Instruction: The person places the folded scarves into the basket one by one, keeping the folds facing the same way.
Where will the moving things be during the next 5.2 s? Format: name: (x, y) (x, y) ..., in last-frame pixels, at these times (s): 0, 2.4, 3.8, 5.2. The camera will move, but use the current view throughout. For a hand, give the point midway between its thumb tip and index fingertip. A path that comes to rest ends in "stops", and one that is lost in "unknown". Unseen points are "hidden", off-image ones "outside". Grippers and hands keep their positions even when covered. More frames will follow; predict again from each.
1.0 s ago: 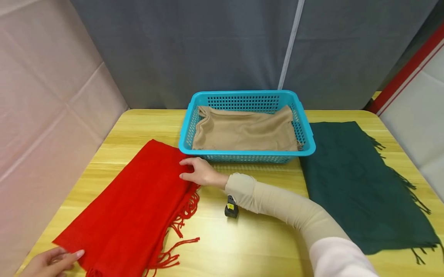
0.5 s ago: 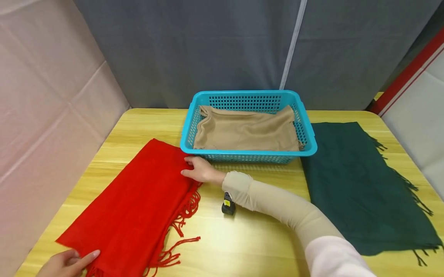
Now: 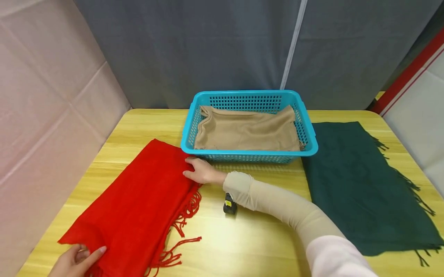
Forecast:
red fringed scarf: (138, 206) (157, 220) (206, 215) (237, 211)
left hand: (96, 254) (92, 249) (153, 213) (178, 197)
right hand: (182, 166) (217, 205) (276, 222) (304, 203)

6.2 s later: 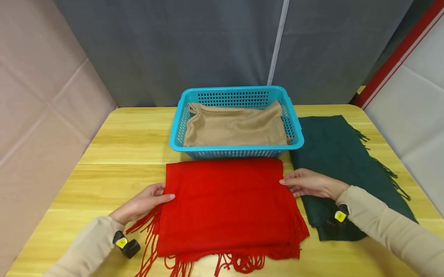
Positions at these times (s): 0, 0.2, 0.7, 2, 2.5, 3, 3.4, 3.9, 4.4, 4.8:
red fringed scarf: (228, 207) (228, 207) (228, 207) (228, 208) (228, 207) (228, 206) (228, 205) (228, 204) (229, 197) (230, 193)
left hand: (169, 193) (173, 197) (170, 200) (174, 196) (174, 193) (173, 192) (173, 190) (170, 189) (164, 184) (159, 182)
right hand: (284, 187) (285, 187) (281, 188) (284, 190) (282, 187) (283, 187) (284, 185) (287, 184) (292, 179) (299, 179)

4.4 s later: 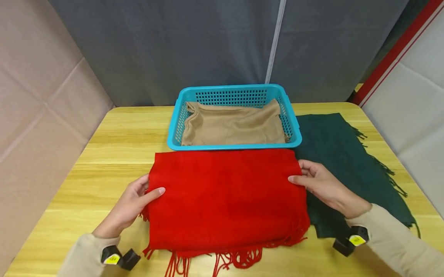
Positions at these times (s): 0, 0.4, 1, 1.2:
red fringed scarf: (227, 196) (228, 191) (233, 173) (232, 165)
left hand: (162, 183) (157, 182) (153, 172) (152, 164)
right hand: (290, 177) (297, 177) (316, 158) (318, 150)

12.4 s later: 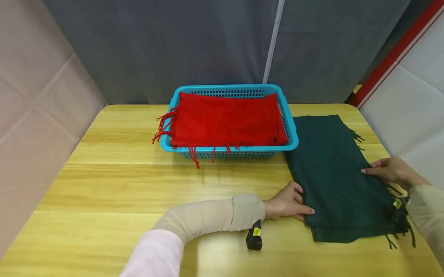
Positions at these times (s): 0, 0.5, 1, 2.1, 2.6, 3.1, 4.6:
dark green fringed scarf: (337, 177) (333, 180) (326, 183) (293, 198) (281, 200) (271, 206) (271, 204)
left hand: (310, 204) (301, 205) (284, 201) (236, 189) (220, 182) (212, 174) (194, 213)

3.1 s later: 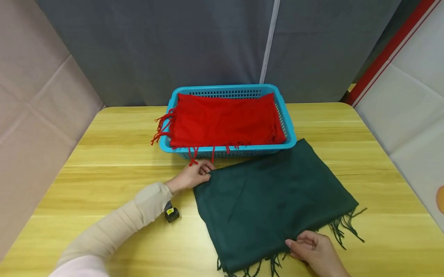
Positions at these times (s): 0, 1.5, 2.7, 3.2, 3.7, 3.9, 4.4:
dark green fringed scarf: (271, 204) (271, 202) (273, 202) (272, 202) (269, 201) (266, 202) (259, 201)
left hand: (212, 174) (195, 213) (224, 208) (226, 206) (211, 194) (207, 191) (197, 186)
right hand: (291, 245) (334, 167) (326, 168) (324, 169) (321, 178) (322, 180) (319, 188)

